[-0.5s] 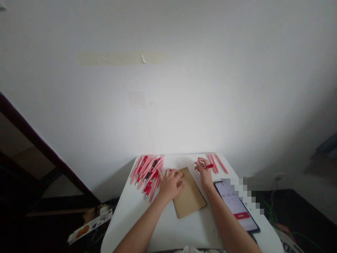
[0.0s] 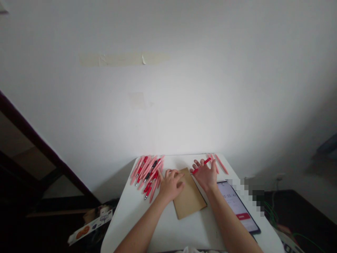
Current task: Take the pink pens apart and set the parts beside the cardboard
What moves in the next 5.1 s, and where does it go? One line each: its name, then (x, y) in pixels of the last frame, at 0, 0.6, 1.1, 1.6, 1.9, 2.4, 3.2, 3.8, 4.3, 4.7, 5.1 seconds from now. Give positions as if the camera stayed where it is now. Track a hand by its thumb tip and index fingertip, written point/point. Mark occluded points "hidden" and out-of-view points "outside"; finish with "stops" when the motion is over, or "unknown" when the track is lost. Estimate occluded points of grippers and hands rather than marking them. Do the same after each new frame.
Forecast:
red pen: (202, 166) (202, 166) (198, 163) (208, 163) (208, 164) (207, 164) (209, 163) stops
brown cardboard notebook: (187, 193) (187, 193) (187, 193) (187, 193) (187, 193) (187, 193) (184, 191) (180, 179) (181, 170) (183, 167) (184, 162)
left hand: (184, 183)/(185, 175) (184, 183)/(185, 175) (183, 183)/(183, 174) (182, 182)/(182, 174) (182, 182)/(182, 174) (182, 182)/(182, 174) (182, 182)/(182, 174) (184, 178)/(184, 169) (182, 169)/(183, 163) (179, 176)/(178, 168) (174, 170)/(175, 164)
right hand: (214, 160)/(203, 167) (215, 159)/(205, 169) (197, 160)/(194, 158) (208, 160)/(207, 156) (209, 159)/(209, 157) (207, 160)/(210, 158) (210, 160)/(210, 159) (204, 163)/(201, 159) (192, 171)/(191, 167) (192, 171)/(195, 171) (190, 169)/(195, 169)

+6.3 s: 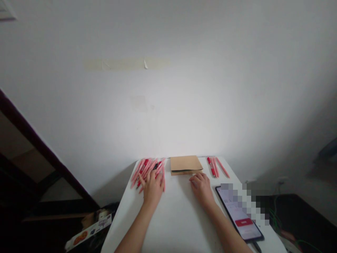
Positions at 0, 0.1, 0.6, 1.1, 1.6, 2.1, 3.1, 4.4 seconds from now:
pink pen: (164, 179) (164, 178) (167, 177) (170, 174) (180, 183) (183, 180) stops
left hand: (162, 178)/(163, 177) (163, 179)/(164, 180) (165, 183)/(165, 185) (167, 179)/(166, 182) (173, 183)/(173, 185) (174, 183)/(174, 182) (169, 183)/(172, 184) (171, 181)/(171, 181)
right hand: (193, 182)/(190, 181) (193, 182)/(190, 182) (193, 182)/(190, 182) (193, 180)/(190, 180) (190, 179)/(189, 174) (195, 175)/(194, 178) (193, 177)/(191, 182) (193, 176)/(192, 177)

